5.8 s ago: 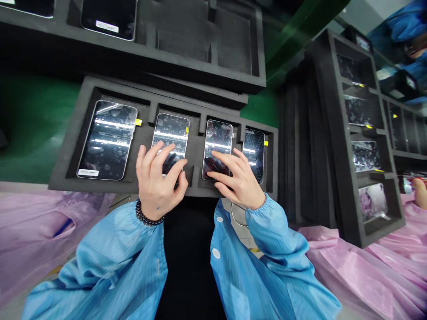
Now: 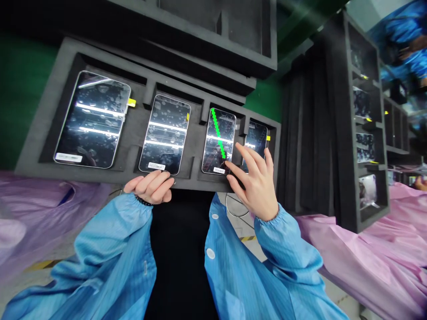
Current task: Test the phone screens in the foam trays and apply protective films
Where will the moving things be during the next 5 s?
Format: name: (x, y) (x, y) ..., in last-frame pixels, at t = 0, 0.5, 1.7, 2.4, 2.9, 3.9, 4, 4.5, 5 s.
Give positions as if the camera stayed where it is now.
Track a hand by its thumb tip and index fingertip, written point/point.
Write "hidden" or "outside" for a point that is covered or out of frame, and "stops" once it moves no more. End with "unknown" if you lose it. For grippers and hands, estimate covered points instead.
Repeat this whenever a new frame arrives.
right hand: (228, 175)/(225, 164) (242, 162)/(236, 157) (232, 136)/(227, 133) (207, 179)/(205, 169) (260, 167)/(247, 155) (269, 144)/(263, 135) (264, 140)/(258, 131) (255, 130)/(251, 126) (256, 141)/(251, 133)

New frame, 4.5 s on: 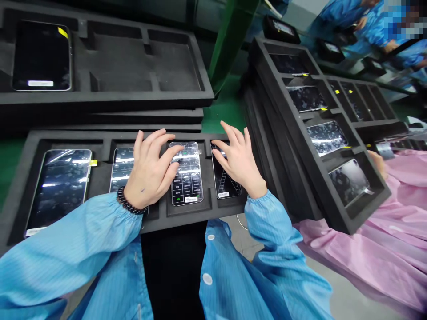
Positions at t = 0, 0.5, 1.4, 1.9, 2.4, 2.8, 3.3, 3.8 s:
right hand: (213, 150)/(212, 146) (217, 160)/(215, 152) (236, 195)/(232, 185) (242, 173)/(237, 167) (232, 150)/(231, 146) (230, 164)/(227, 159) (225, 193)/(221, 186) (236, 188)/(228, 183)

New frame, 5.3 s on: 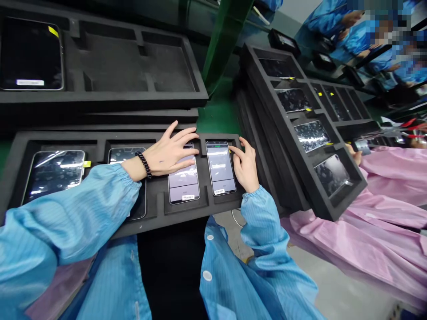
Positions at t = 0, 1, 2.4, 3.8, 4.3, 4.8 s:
left hand: (195, 162)/(197, 154) (194, 159)/(194, 155) (193, 170)/(195, 164) (183, 160)/(191, 150) (171, 171)/(182, 153) (168, 229)/(177, 197)
right hand: (237, 155)/(227, 148) (238, 158)/(228, 154) (240, 165)/(230, 161) (230, 157)/(225, 150) (238, 169)/(230, 159) (231, 196)/(217, 192)

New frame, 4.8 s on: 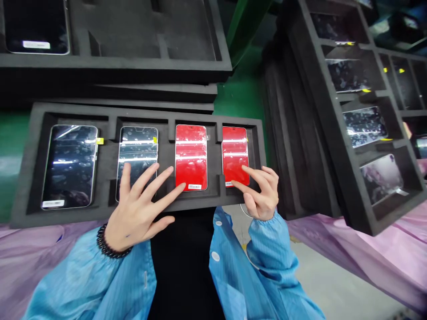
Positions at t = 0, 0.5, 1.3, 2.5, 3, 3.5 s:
left hand: (177, 216)/(187, 185) (179, 217)/(186, 182) (179, 217)/(185, 179) (178, 214)/(185, 184) (176, 217)/(181, 181) (175, 216)/(180, 178)
right hand: (246, 191)/(230, 184) (241, 190)/(227, 180) (250, 190)/(240, 170) (248, 186)/(235, 178) (257, 146)/(249, 140) (244, 133)/(239, 132)

